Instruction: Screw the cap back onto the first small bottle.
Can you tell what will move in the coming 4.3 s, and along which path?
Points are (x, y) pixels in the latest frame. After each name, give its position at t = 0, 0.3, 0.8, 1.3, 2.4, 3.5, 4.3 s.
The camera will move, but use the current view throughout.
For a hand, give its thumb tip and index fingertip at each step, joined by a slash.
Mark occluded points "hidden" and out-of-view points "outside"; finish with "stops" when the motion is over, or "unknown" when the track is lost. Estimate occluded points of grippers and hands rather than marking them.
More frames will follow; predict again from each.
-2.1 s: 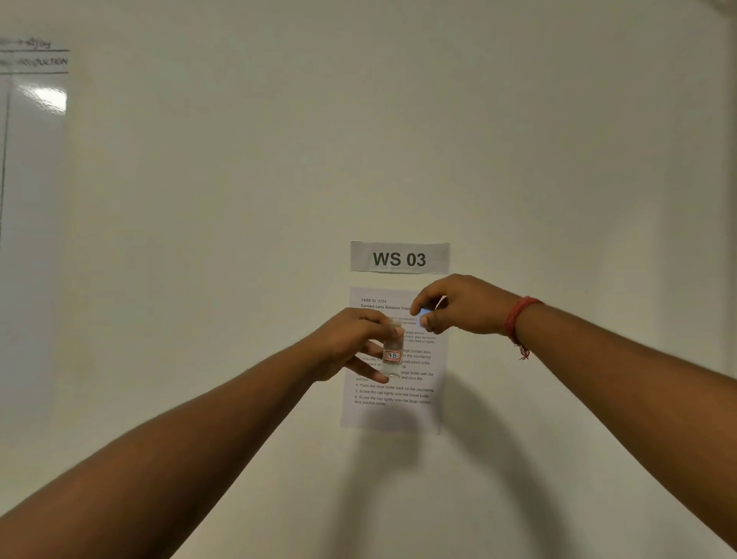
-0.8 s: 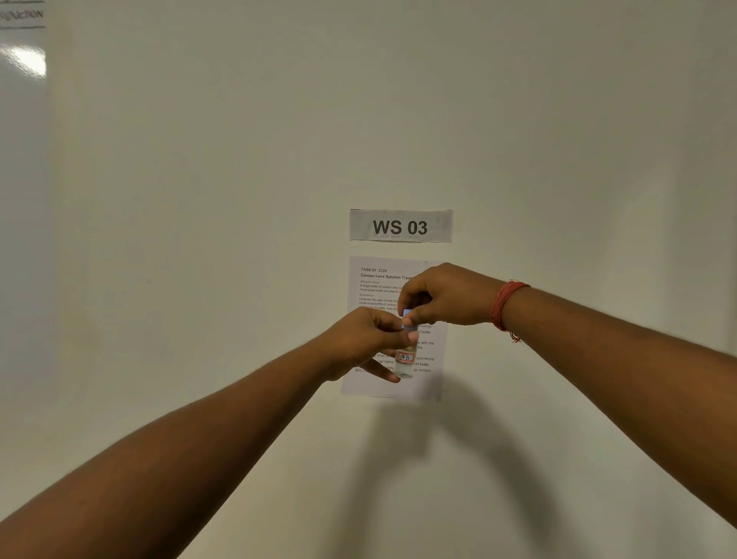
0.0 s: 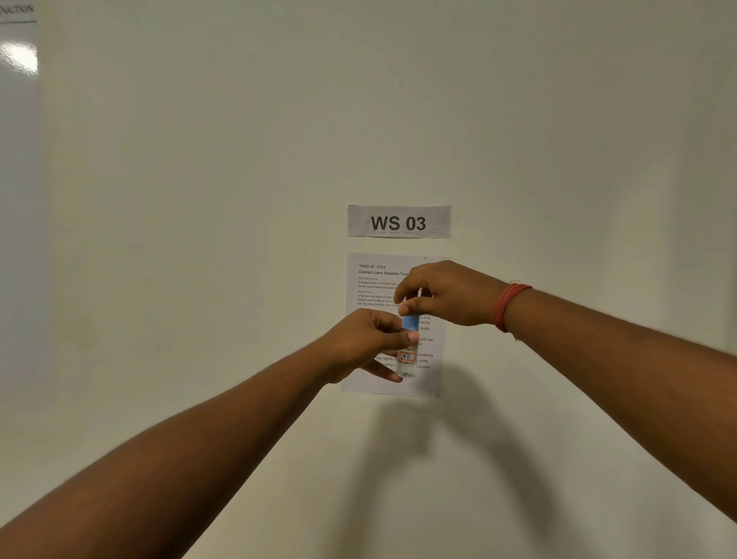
right hand: (398, 307)/(396, 305) (409, 312)/(397, 309) (411, 315)/(395, 310) (411, 314)/(391, 304) (413, 322)/(394, 315) (408, 327)/(388, 315) (410, 329)/(396, 322)

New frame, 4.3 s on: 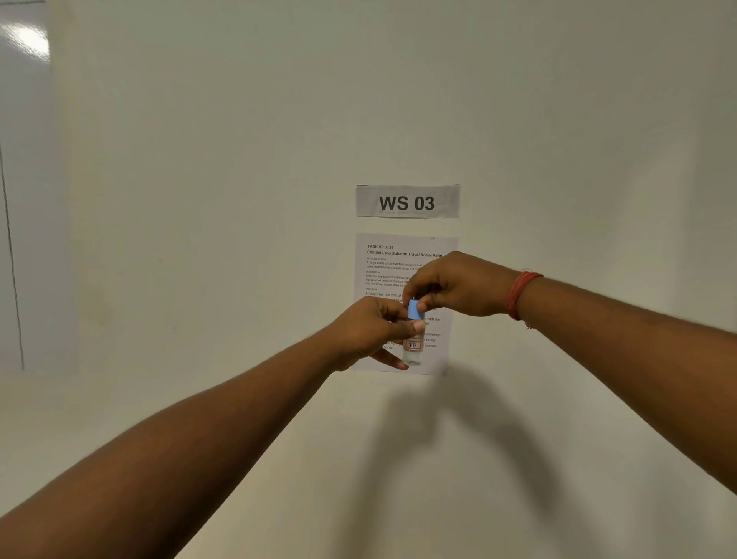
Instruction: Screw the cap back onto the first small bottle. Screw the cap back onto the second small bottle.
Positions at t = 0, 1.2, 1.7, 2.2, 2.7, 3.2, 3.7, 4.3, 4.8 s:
small clear bottle: (413, 342) (411, 397) outside outside outside outside outside outside hidden
small blue cap: (416, 309) (413, 365) outside outside outside stops
left hand: (421, 324)/(423, 325) (417, 383)/(418, 380) outside outside outside outside outside outside outside
right hand: (417, 306)/(404, 299) (429, 365)/(412, 346) outside outside outside outside outside outside outside

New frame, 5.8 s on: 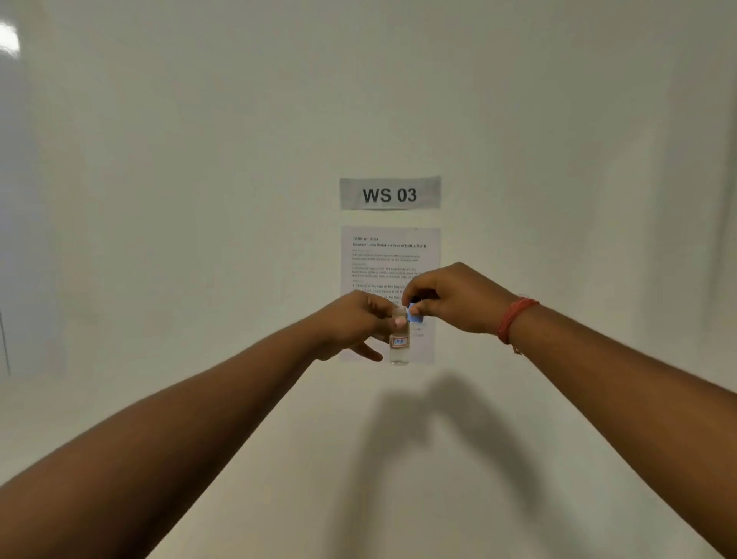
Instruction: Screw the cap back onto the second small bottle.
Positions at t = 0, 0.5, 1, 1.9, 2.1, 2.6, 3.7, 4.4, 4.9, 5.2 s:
small clear bottle: (398, 338) (402, 268) (408, 279) (410, 295) (409, 297) (410, 299) (415, 306) (413, 307) stops
small blue cap: (415, 312) (418, 242) (419, 230) (410, 262) (409, 263) (410, 266) (415, 273) (413, 273) (411, 274) (411, 279)
left hand: (402, 322)/(406, 327) (407, 251)/(412, 257) (412, 262)/(417, 269) (415, 277)/(417, 284) (414, 280)/(418, 285) (415, 282)/(418, 287) (418, 288)/(421, 294) stops
right hand: (413, 311)/(406, 311) (414, 234)/(407, 233) (417, 221)/(408, 219) (407, 257)/(398, 251) (404, 260)/(403, 254) (410, 263)/(397, 255) (412, 261)/(402, 254) (415, 267)/(404, 262) (409, 267)/(400, 261) (403, 269)/(409, 266)

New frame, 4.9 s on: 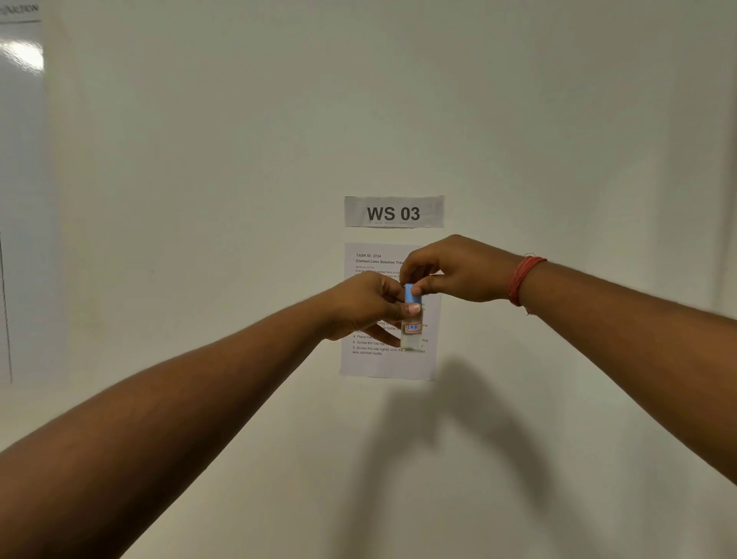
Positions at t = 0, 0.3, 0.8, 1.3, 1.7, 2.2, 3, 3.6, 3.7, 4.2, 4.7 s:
small clear bottle: (412, 326) (412, 329) (412, 331) (411, 332) (410, 333) (411, 331) (409, 367) outside outside outside outside
small blue cap: (412, 294) (413, 299) (413, 302) (412, 302) (410, 304) (412, 304) (410, 338) (403, 558) outside outside outside
left hand: (417, 308)/(420, 312) (416, 311)/(419, 315) (417, 313)/(419, 317) (415, 315)/(418, 319) (414, 316)/(416, 319) (413, 315)/(415, 316) (412, 353)/(413, 354) outside outside outside outside
right hand: (411, 287)/(402, 281) (405, 289)/(411, 286) (408, 291)/(412, 289) (408, 290)/(408, 291) (406, 294)/(405, 295) (408, 288)/(409, 293) (406, 331)/(408, 333) outside/(400, 550) outside outside outside

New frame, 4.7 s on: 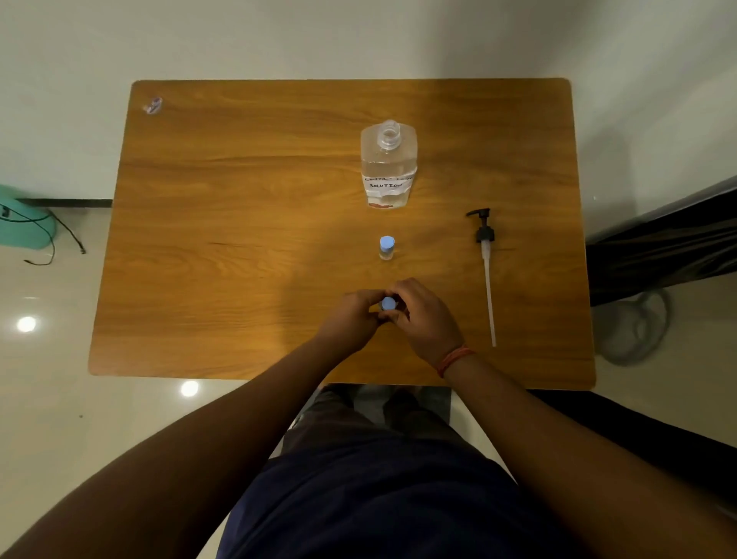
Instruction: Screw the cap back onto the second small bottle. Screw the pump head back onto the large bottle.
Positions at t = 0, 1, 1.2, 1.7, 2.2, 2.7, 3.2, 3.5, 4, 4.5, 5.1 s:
large clear labelled bottle: (388, 167) (388, 167) (388, 167) (389, 162) (393, 161) (387, 40) hidden hidden hidden hidden hidden
black pump head with tube: (485, 240) (484, 233) (486, 233) (488, 228) (494, 194) outside hidden hidden hidden hidden hidden
left hand: (387, 313)/(394, 294) (348, 283)/(339, 252) (362, 237)/(341, 198) (390, 161)/(371, 116) (392, 166)/(384, 119) outside unknown
right hand: (382, 307)/(386, 299) (473, 234)/(483, 230) (476, 227)/(495, 224) (476, 224)/(486, 229) (480, 189)/(490, 194) outside unknown

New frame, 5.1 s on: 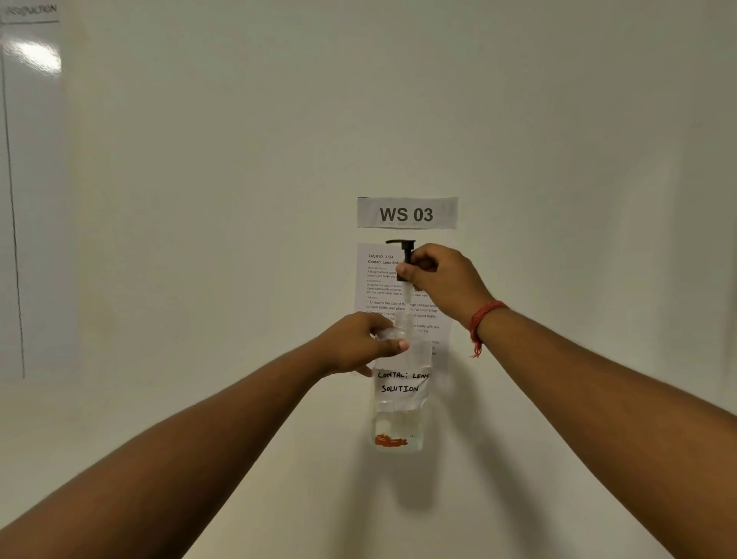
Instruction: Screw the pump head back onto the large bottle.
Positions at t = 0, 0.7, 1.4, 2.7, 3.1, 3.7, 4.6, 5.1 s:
large clear labelled bottle: (401, 387) (405, 383) (402, 389) (411, 392) (414, 392) (413, 393) (414, 397) (416, 399)
black pump head with tube: (407, 274) (406, 305) (408, 314) (414, 317) (415, 318) (414, 320) (417, 324) (419, 324)
left hand: (406, 342)/(395, 333) (408, 336)/(398, 329) (407, 345)/(397, 331) (414, 348)/(402, 334) (415, 347)/(404, 335) (415, 348)/(403, 336) (417, 352)/(407, 338) (420, 353)/(410, 340)
right hand: (398, 266)/(405, 264) (398, 299)/(404, 296) (412, 293)/(406, 296) (418, 307)/(408, 299) (415, 317)/(413, 303) stops

